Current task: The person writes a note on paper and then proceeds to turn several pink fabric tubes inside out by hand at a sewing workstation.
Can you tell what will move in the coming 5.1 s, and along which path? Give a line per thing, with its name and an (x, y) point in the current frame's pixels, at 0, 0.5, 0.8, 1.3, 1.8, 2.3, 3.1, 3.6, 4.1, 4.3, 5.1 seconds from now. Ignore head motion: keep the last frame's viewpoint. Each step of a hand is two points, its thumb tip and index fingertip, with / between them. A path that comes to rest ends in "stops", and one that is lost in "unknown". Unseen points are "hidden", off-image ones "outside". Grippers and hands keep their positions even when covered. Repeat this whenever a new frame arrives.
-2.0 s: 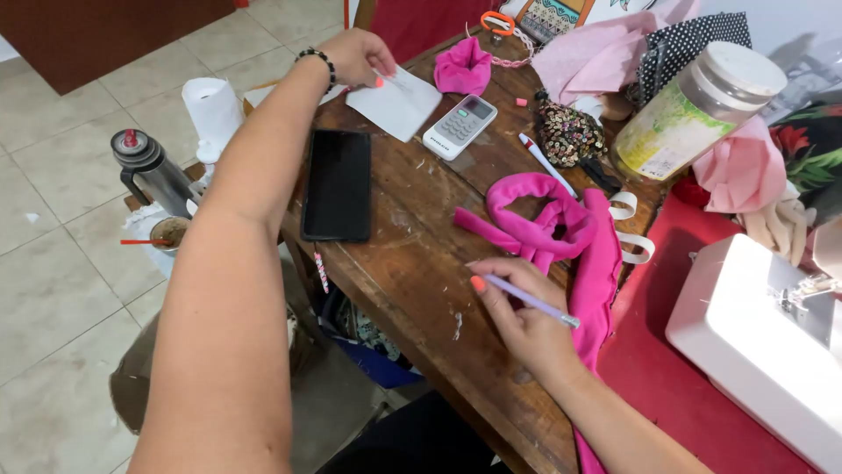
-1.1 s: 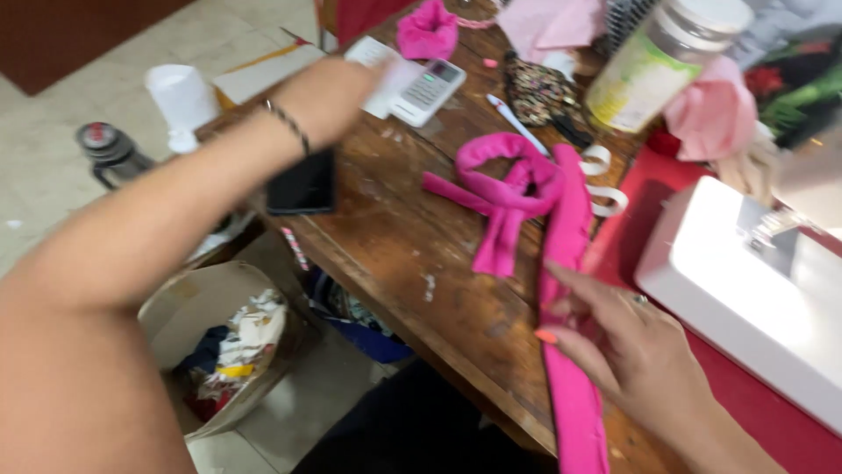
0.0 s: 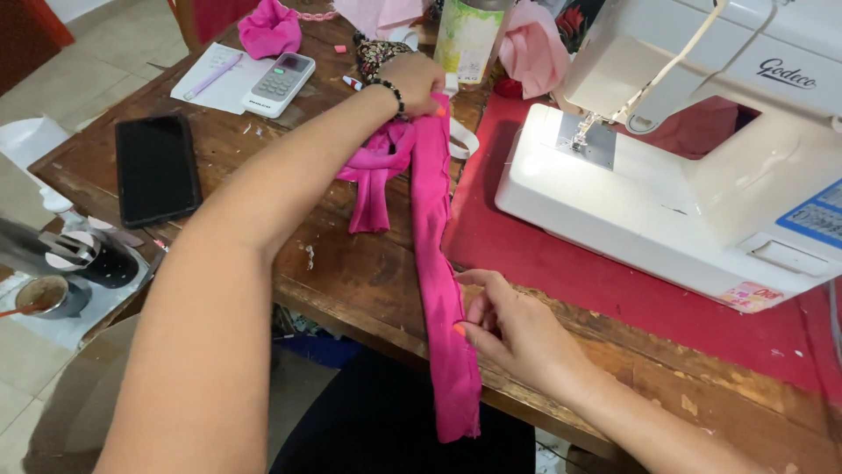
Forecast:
long pink fabric tube: (435, 267) (444, 260) (406, 465) (475, 418) (468, 414) (462, 416) (457, 433) (445, 410) stops
left hand: (441, 111)/(430, 104) (353, 68)/(386, 71) (285, 367)/(287, 356) (407, 358)/(412, 348) (474, 461)/(479, 428) (472, 469)/(476, 428) (456, 446)/(466, 412) (441, 431)/(441, 425) (443, 455)/(441, 444) (433, 440)/(437, 425) (438, 434)/(438, 418)
right hand: (458, 330)/(457, 283) (541, 401)/(543, 371) outside/(572, 462) (489, 419)/(493, 429) (503, 447)/(502, 426) (471, 447)/(475, 435) (460, 448)/(476, 433) (463, 434)/(470, 430) (460, 436)/(466, 424) (455, 440)/(458, 427) (449, 435)/(448, 431)

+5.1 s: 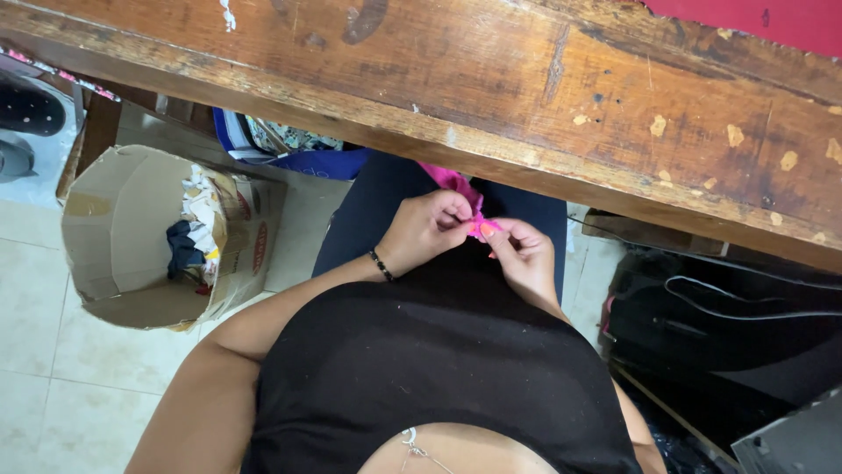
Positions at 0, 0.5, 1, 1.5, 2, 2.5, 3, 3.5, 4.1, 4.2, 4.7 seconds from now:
long pink fabric tube: (471, 201) (473, 205) (476, 216) (473, 211) (468, 208) (473, 219) (476, 228) (482, 220) (481, 237) (483, 231) (481, 228)
left hand: (473, 228)/(471, 213) (461, 220)/(447, 202) (478, 249)/(476, 220) (469, 229)/(455, 202) (460, 229)/(455, 208) (476, 244)/(466, 222) (472, 242)/(468, 216) (471, 235)/(468, 202) (485, 256)/(496, 226) (476, 251)/(482, 219) (469, 246)/(472, 215)
right hand: (485, 227)/(483, 223) (492, 222)/(486, 220) (494, 219)/(484, 222) (495, 223)/(490, 223) (488, 223)/(487, 220) (494, 223)/(492, 223) (499, 219)/(493, 217) (499, 221)/(493, 219) (498, 226)/(499, 215) (504, 216)/(498, 214) (505, 223)/(499, 220)

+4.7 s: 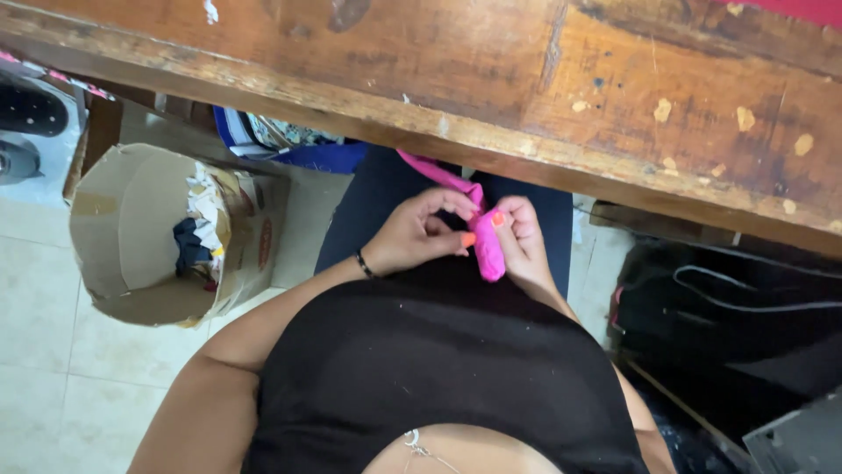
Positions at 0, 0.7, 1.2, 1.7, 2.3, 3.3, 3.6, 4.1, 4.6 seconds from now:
long pink fabric tube: (483, 221) (490, 238) (504, 227) (498, 237) (490, 233) (509, 253) (553, 308) outside outside
left hand: (470, 240)/(472, 208) (497, 263)/(505, 231) (486, 245)/(485, 220) (475, 242)/(480, 231) (475, 242)/(466, 219) (497, 266)/(500, 238) (535, 317)/(552, 257) outside outside
right hand: (507, 216)/(502, 213) (487, 224)/(494, 208) (502, 223)/(512, 208) (493, 220)/(497, 218) (510, 215)/(502, 215) (501, 219)/(499, 218) (574, 254)/(560, 232) outside outside

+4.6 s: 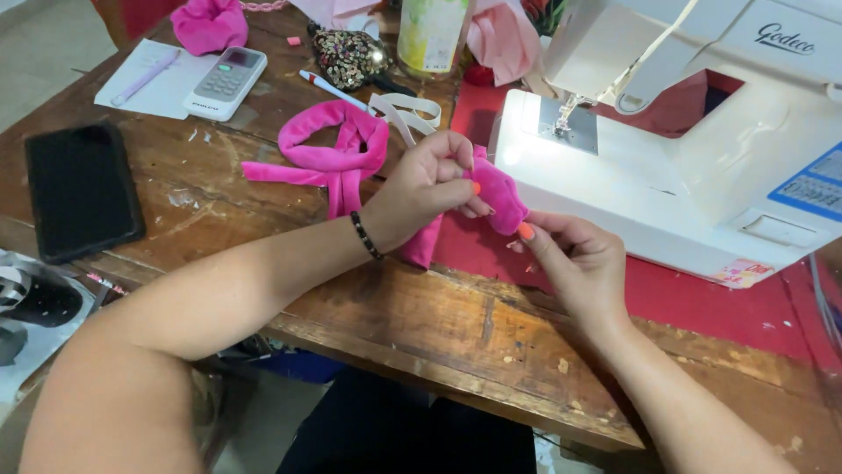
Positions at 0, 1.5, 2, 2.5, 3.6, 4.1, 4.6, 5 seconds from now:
long pink fabric tube: (489, 184) (458, 183) (466, 185) (442, 193) (467, 211) (472, 206) (474, 188) (467, 202)
left hand: (476, 186)/(477, 164) (476, 236)/(462, 229) (483, 229)/(466, 232) (491, 265)/(487, 266) (458, 202)/(461, 196) (459, 209)/(463, 202) (448, 173)/(449, 170) (437, 153)/(435, 151)
right hand: (524, 223)/(527, 212) (500, 240)/(495, 232) (513, 235)/(503, 230) (497, 263)/(493, 255) (485, 257)/(489, 244) (489, 242)/(491, 232) (510, 236)/(515, 228) (520, 236)/(523, 248)

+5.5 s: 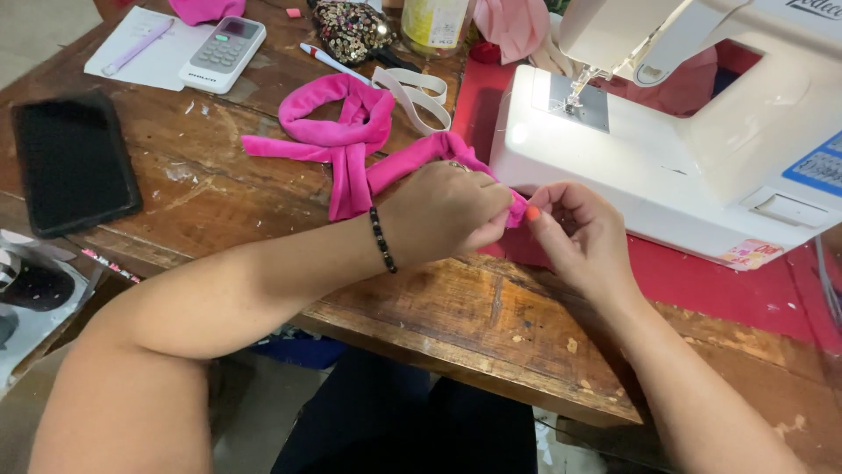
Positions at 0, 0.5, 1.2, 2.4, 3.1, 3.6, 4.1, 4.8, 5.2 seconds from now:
long pink fabric tube: (447, 147) (445, 145) (446, 149) (482, 154) (454, 146) stops
left hand: (503, 214)/(481, 217) (507, 195)/(487, 202) (515, 219)/(511, 221) (416, 97)/(428, 104) (507, 228)/(487, 222) (500, 226)/(487, 223) (499, 225)/(478, 224) (494, 210)/(474, 215) (499, 225)/(480, 227)
right hand: (527, 211)/(526, 209) (523, 222)/(533, 205) (520, 220)/(519, 207) (546, 236)/(560, 252) (528, 218)/(519, 227) (534, 214)/(523, 219) (533, 210)/(536, 210) (521, 218)/(524, 215) (535, 209)/(532, 201)

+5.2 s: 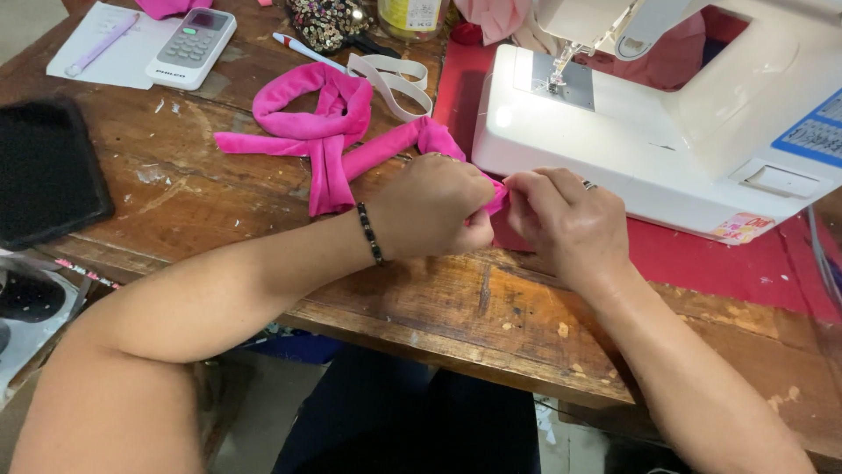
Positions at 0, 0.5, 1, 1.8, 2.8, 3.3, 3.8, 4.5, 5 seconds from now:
long pink fabric tube: (429, 134) (430, 136) (444, 160) (467, 133) (451, 119) (443, 131) (434, 126) (430, 128) (464, 189)
left hand: (483, 212)/(463, 216) (487, 212)/(459, 206) (454, 118)/(420, 134) (398, 67)/(396, 73) (457, 156)/(437, 166) (492, 195)/(466, 210) (482, 192)/(469, 196) (489, 185)/(484, 184) (480, 169)/(484, 170)
right hand: (519, 194)/(516, 186) (514, 196)/(507, 198) (491, 230)/(491, 221) (547, 206)/(553, 204) (524, 214)/(524, 218) (507, 207)/(515, 205) (512, 207)/(517, 205) (512, 199)/(511, 196) (491, 224)/(498, 220)

